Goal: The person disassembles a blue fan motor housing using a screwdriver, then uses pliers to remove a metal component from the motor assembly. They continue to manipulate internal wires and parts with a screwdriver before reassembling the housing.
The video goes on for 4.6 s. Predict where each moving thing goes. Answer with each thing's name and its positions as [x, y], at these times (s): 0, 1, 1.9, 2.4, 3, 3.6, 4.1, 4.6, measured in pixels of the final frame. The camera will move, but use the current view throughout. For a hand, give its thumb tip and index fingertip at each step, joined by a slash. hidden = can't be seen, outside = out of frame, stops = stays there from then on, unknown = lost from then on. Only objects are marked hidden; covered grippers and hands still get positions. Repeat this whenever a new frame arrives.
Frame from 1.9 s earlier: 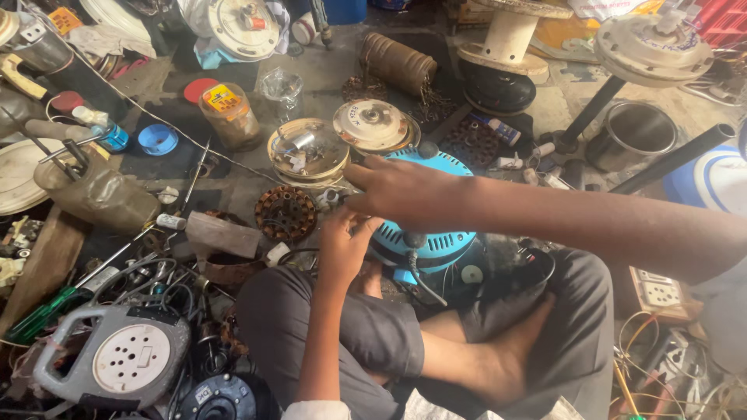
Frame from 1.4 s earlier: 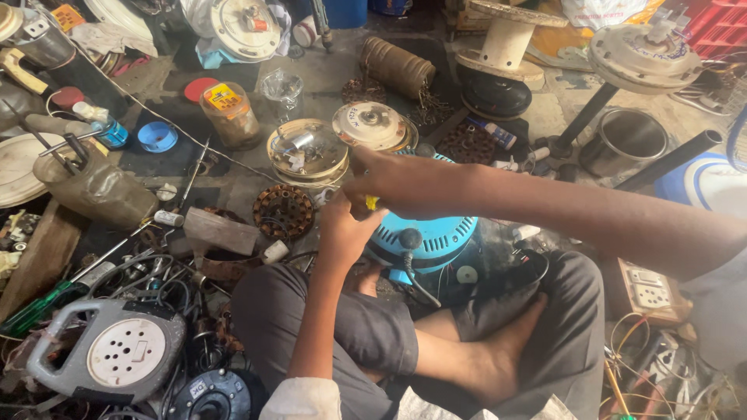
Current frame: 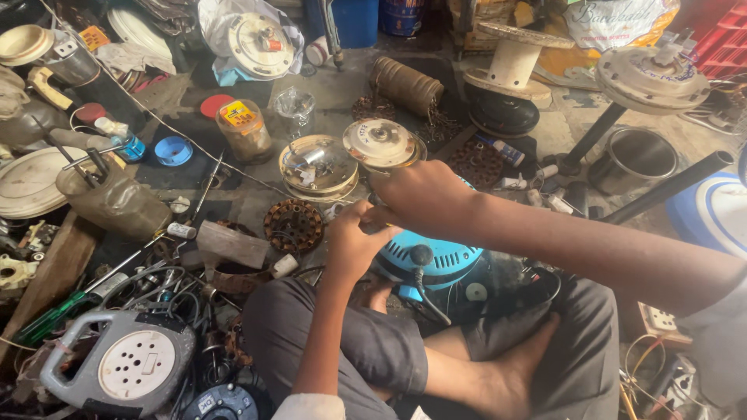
yellow-handled screwdriver: [376, 210] [384, 205] [378, 198] [414, 122] [414, 124] [381, 132] [380, 141] [388, 147]
blue vented base cover: [434, 243] [432, 242] [422, 222] [426, 208] [428, 216] [427, 214] stops
left hand: [396, 229]/[375, 220] [405, 227]/[375, 220] [366, 194]/[364, 178] [392, 213]/[372, 172] [388, 226]/[373, 167] [391, 228]/[368, 171] [392, 226]/[373, 173] [395, 192]/[382, 155]
right hand: [383, 220]/[402, 200] [379, 225]/[387, 196] [397, 211]/[367, 191] [429, 119]/[420, 96] [426, 122]/[421, 97] [395, 112]/[390, 131] [397, 89]/[410, 133] [386, 92]/[393, 131]

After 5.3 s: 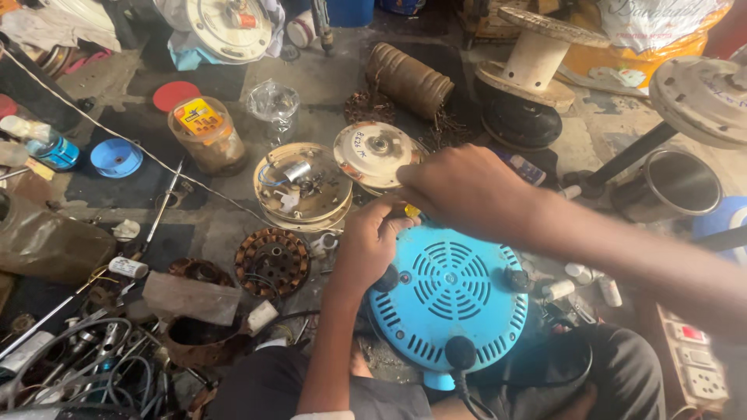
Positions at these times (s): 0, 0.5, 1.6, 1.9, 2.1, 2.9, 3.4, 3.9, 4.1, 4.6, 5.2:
yellow-handled screwdriver: [411, 211] [401, 214] [415, 214] [429, 196] [507, 165] [544, 181] [529, 189] [519, 181] [545, 164] [526, 180] [515, 211]
blue vented base cover: [451, 282] [451, 282] [451, 282] [451, 282] [451, 282] [438, 273] [442, 275] [433, 283] [440, 284] stops
left hand: [407, 216]/[411, 204] [420, 229]/[393, 218] [415, 230]/[407, 213] [383, 210]/[387, 200] [386, 203]/[385, 190] [420, 223]/[417, 197] [408, 201]/[417, 196] [416, 226]/[417, 199] [419, 229]/[424, 197] [487, 221]/[482, 176] [504, 235]/[484, 221]
right hand: [408, 200]/[427, 195] [422, 218]/[414, 203] [417, 229]/[396, 213] [446, 202]/[435, 166] [535, 161]/[530, 138] [558, 182]/[571, 147] [540, 199]/[542, 157] [557, 163]/[536, 181] [559, 148]/[544, 193] [533, 134]/[521, 181] [531, 166]/[543, 170]

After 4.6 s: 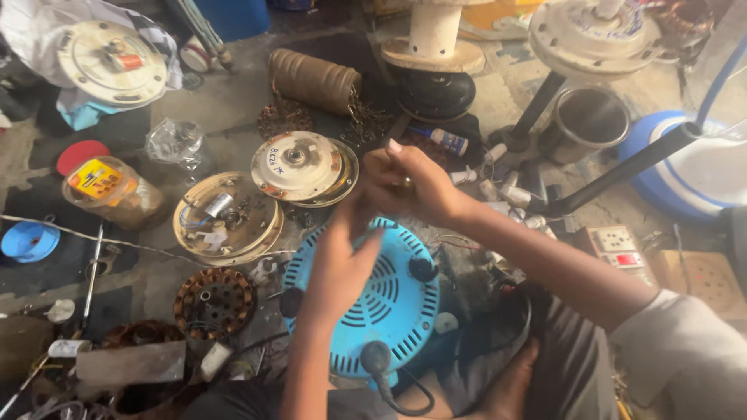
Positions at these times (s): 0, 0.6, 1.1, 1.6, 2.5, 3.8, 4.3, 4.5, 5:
yellow-handled screwdriver: [404, 184] [413, 221] [412, 234] [418, 232] [412, 243] [472, 338] [454, 344] [494, 392] [509, 326]
blue vented base cover: [368, 292] [368, 292] [368, 292] [368, 292] [368, 292] [366, 317] [386, 379] [386, 379] [387, 342]
left hand: [381, 231]/[368, 187] [416, 230]/[395, 222] [392, 211]/[386, 191] [418, 225]/[405, 189] [433, 241]/[412, 209] [429, 375]/[433, 324] [459, 327]/[431, 293] [383, 330]/[356, 303] [408, 389]/[421, 394]
right hand: [395, 141]/[403, 184] [392, 177]/[414, 172] [410, 221]/[383, 201] [429, 227]/[391, 208] [399, 232]/[400, 206] [473, 330]/[452, 288] [450, 365]/[434, 312] [483, 360]/[455, 319] [523, 331]/[509, 306]

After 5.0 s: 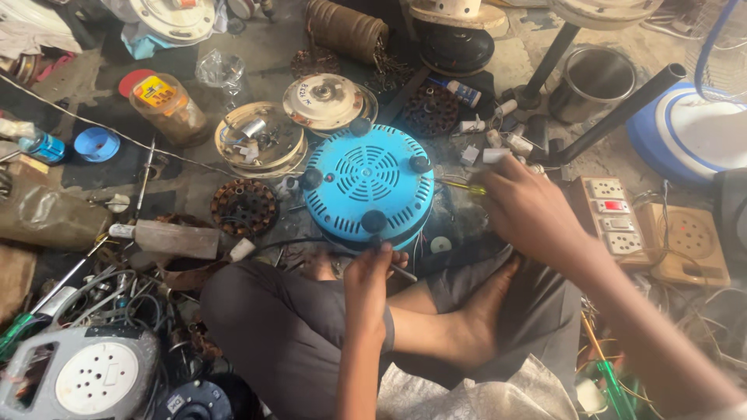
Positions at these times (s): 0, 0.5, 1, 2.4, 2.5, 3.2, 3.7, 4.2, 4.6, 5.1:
yellow-handled screwdriver: [469, 188] [453, 236] [494, 254] hidden hidden [502, 305] stops
blue vented base cover: [369, 177] [378, 174] [346, 156] [406, 237] [411, 240] [436, 254] [291, 184] [257, 175] [249, 176] [246, 183]
left hand: [388, 245]/[399, 255] [356, 217]/[370, 232] [312, 241]/[327, 256] [395, 340]/[404, 337] [397, 344]/[407, 343] [423, 356]/[427, 351] [274, 278]/[290, 270] [229, 263]/[246, 270] [221, 269]/[239, 274] [223, 272]/[241, 277]
right hand: [484, 203]/[475, 183] [449, 246]/[454, 230] [490, 263]/[493, 251] [473, 274]/[442, 269] [479, 280]/[449, 272] [493, 311]/[471, 290] [440, 207]/[424, 199] [425, 239]/[414, 236] [429, 244]/[419, 242] [438, 244]/[433, 240]

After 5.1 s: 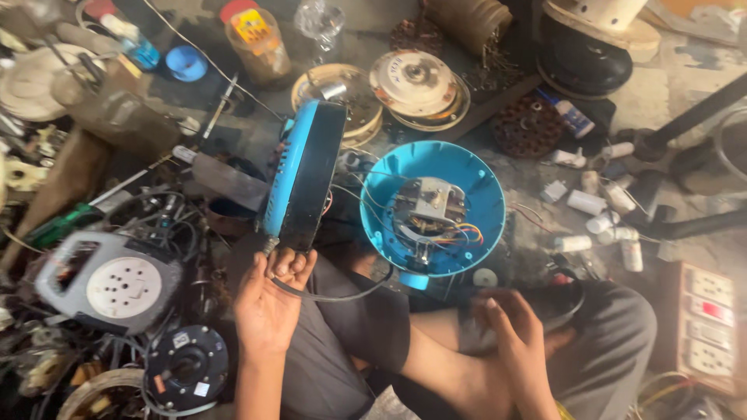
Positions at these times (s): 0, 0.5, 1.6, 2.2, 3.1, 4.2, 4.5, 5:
blue vented base cover: [301, 175] [321, 181] [322, 183] [323, 183] [326, 183] [321, 178] stops
blue motor housing with motor: [432, 210] [428, 211] [423, 211] [423, 210] [421, 210] [412, 208] stops
left hand: [254, 255]/[269, 267] [274, 262]/[283, 280] [274, 263]/[286, 284] [276, 261]/[291, 282] [280, 265]/[297, 275] [376, 238]/[352, 217] [372, 242]/[350, 219] [374, 245]/[354, 223]
right hand: [488, 299]/[484, 290] [434, 221]/[438, 179] [429, 221]/[436, 179] [428, 221]/[434, 180] [428, 223]/[433, 182] [421, 223]/[420, 175] [421, 219]/[422, 175] [422, 224]/[421, 181]

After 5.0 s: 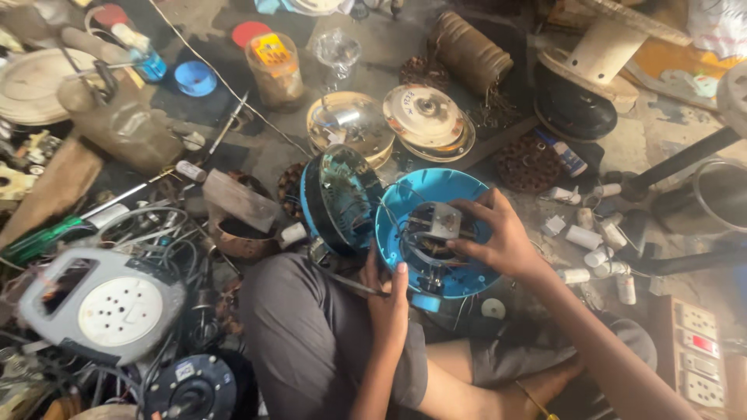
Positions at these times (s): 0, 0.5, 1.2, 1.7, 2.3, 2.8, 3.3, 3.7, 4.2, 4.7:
yellow-handled screwdriver: [542, 407] [534, 402] [526, 392] [528, 388] [509, 264] stops
blue motor housing with motor: [439, 233] [437, 229] [457, 228] [459, 229] [449, 236] [430, 217] [434, 220] [444, 227] stops
red-handled pliers: outside outside outside outside outside outside outside outside outside [557, 405]
left hand: [401, 264]/[376, 241] [437, 357]/[433, 347] [458, 218]/[455, 207] [462, 214]/[460, 211] [454, 223]/[450, 215] [417, 205]/[420, 202] [420, 210]/[422, 205] [601, 317]/[614, 306] outside [588, 381]/[574, 367]
right hand: [452, 246]/[453, 204] [526, 375]/[528, 356] [525, 408]/[532, 385] [533, 403]/[539, 380] [531, 346]/[566, 321] outside outside outside outside outside/[539, 364]

